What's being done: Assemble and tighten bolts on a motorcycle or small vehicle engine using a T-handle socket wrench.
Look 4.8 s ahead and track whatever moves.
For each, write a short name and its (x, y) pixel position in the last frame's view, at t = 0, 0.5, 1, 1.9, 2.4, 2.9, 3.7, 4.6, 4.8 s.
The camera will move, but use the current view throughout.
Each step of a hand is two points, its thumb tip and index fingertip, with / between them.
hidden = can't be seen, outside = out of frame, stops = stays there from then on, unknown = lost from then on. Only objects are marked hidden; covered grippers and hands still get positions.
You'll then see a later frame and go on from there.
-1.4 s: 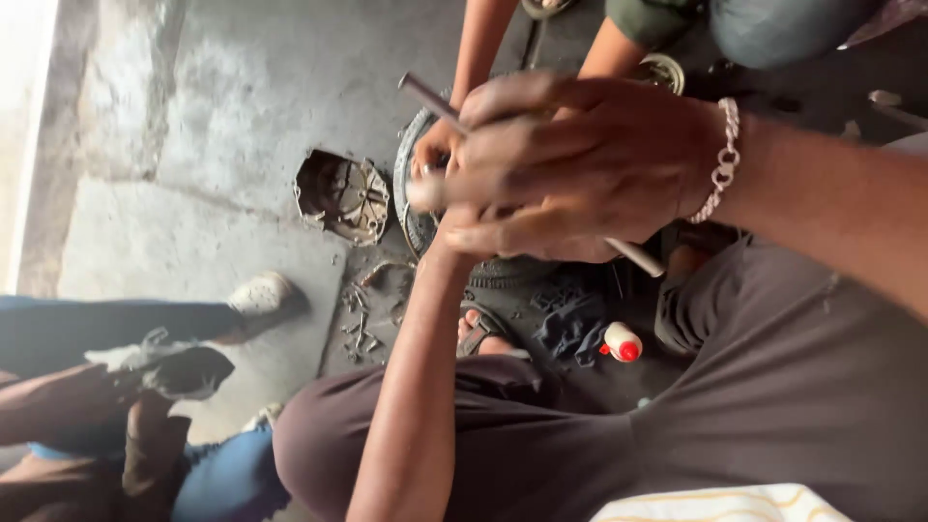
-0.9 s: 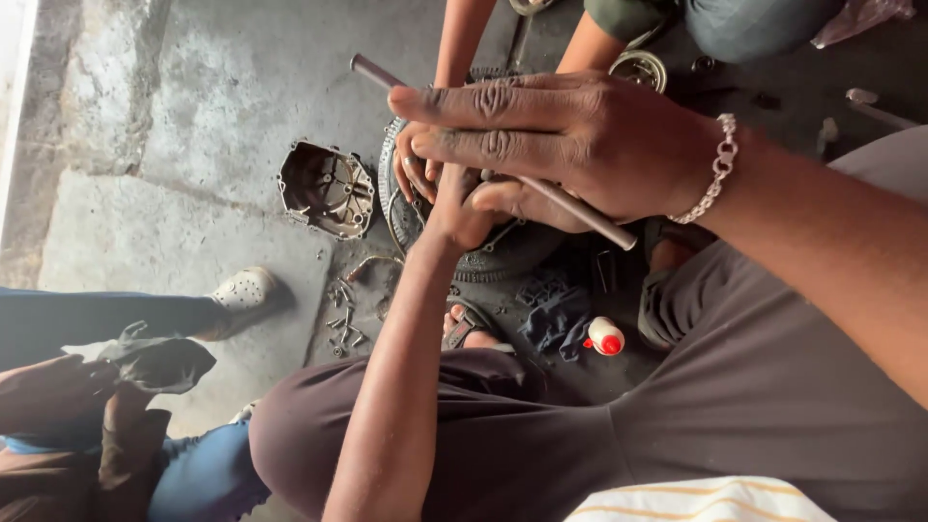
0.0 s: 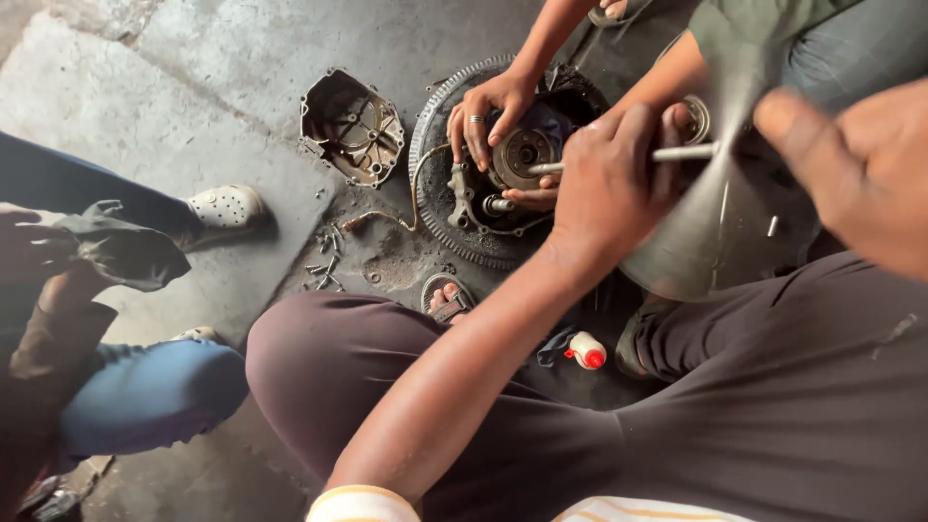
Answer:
metal T-handle socket wrench: (670, 154) (674, 163) (648, 150) (637, 166) (648, 143) (730, 126) (690, 116) (710, 102) (708, 103)
left hand: (682, 136)/(654, 138) (677, 131)/(651, 129) (639, 124)/(626, 142) (652, 141)/(627, 164) (644, 143)/(629, 144) (674, 127)/(663, 135) (669, 108)/(659, 124) (679, 86)/(668, 108) (670, 95)/(664, 101)

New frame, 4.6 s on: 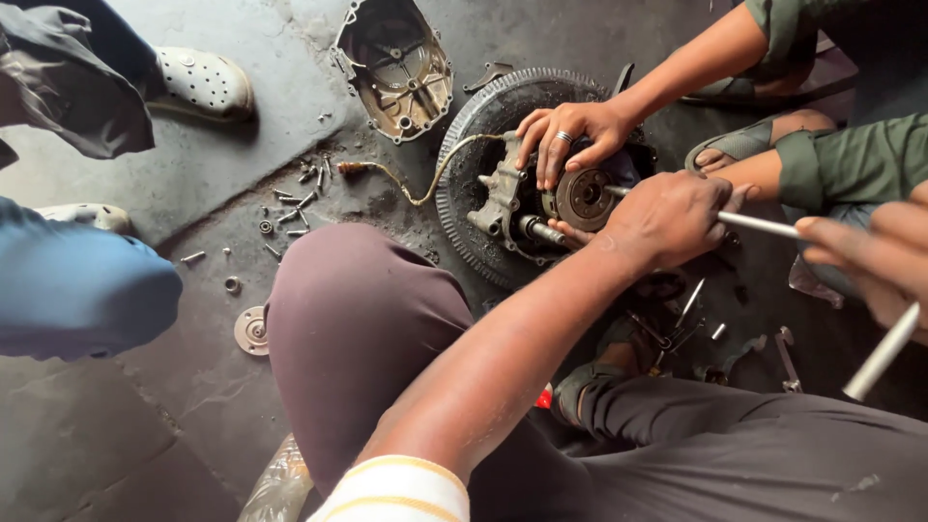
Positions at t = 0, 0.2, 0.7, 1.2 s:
metal T-handle socket wrench: (754, 223) (758, 224) (759, 219) (751, 199)
left hand: (741, 198)/(712, 209) (729, 201)/(712, 202) (742, 189)/(713, 195) (737, 167)/(708, 187)
right hand: (809, 260)/(809, 231) (803, 229)/(810, 235) (800, 255)/(814, 222) (795, 231)/(809, 206)

